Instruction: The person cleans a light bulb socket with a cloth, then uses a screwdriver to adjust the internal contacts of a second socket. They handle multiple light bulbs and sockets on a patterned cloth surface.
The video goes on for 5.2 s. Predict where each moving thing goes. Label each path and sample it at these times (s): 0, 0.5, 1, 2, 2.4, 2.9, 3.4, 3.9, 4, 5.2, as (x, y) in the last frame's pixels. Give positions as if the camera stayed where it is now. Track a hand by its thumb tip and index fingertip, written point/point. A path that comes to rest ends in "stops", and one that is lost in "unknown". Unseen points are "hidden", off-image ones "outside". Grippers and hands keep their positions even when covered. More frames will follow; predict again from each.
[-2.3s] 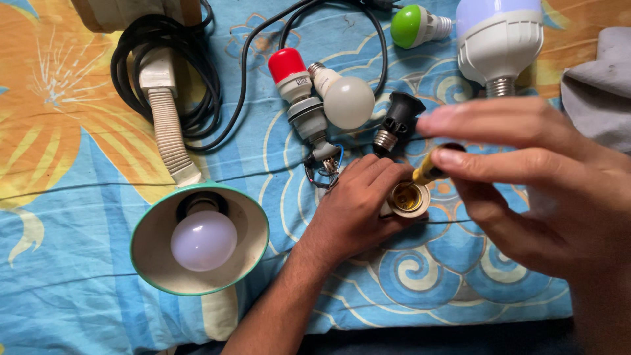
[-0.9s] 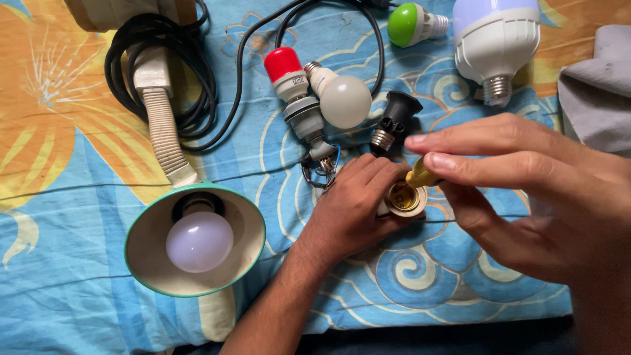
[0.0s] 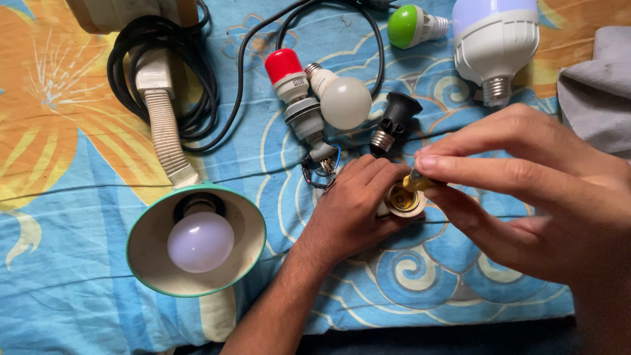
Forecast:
yellow and black screwdriver: (415, 182) (415, 180) (420, 178) (417, 177) (423, 174) (413, 177) (412, 172) (410, 172) (409, 173) (429, 161)
right hand: (430, 185)/(431, 160) (419, 188)/(433, 160) (423, 181)/(431, 157) (435, 174)/(431, 155) (424, 176)/(438, 148) (444, 184)/(417, 152) (433, 174)/(420, 139) (428, 170)/(423, 140) (425, 172)/(420, 141) (465, 167)/(470, 127)

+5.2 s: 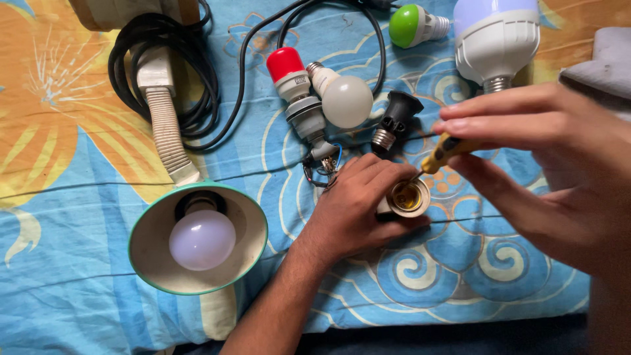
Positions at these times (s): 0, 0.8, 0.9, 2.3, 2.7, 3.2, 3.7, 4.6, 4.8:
yellow and black screwdriver: (434, 161) (460, 185) (461, 184) (461, 184) (461, 184) (472, 179) (484, 153) (456, 172) (449, 182)
white plug-in bulb socket: (406, 197) (416, 196) (420, 194) (443, 189) (420, 198) (414, 202) (401, 198) (396, 195) (396, 193)
left hand: (421, 225)/(414, 175) (406, 210)/(431, 167) (415, 211)/(424, 162) (426, 216)/(418, 175) (424, 220)/(422, 182) (410, 224)/(420, 190) (404, 216)/(403, 179) (408, 212)/(406, 175) (416, 208)/(405, 172)
right hand: (469, 167)/(475, 127) (452, 159)/(448, 129) (452, 164)/(444, 138) (456, 217)/(452, 164) (461, 188)/(456, 146) (451, 171)/(471, 126) (490, 148)/(521, 76) (450, 185)/(496, 115) (441, 200)/(493, 136)

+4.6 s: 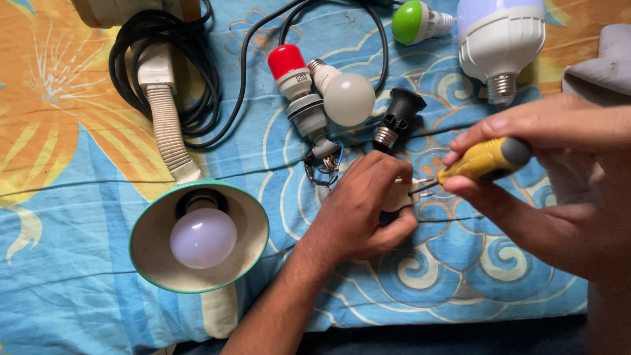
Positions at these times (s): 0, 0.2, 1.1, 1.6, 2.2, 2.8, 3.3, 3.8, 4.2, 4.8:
yellow and black screwdriver: (459, 173) (453, 183) (447, 189) (453, 202) (431, 214) (442, 205) (446, 203) (443, 203) (448, 203) (450, 202)
left hand: (410, 212)/(408, 176) (418, 209)/(407, 172) (414, 203)/(404, 169) (419, 204)/(402, 171) (412, 204)/(396, 175) stops
right hand: (452, 186)/(500, 115) (444, 201)/(496, 136) (447, 235)/(477, 170) (462, 251)/(497, 194) (473, 272)/(469, 241) (475, 249)/(491, 221) (466, 233)/(488, 194) (459, 236)/(487, 194) (477, 227)/(490, 194) (490, 205)/(499, 180)

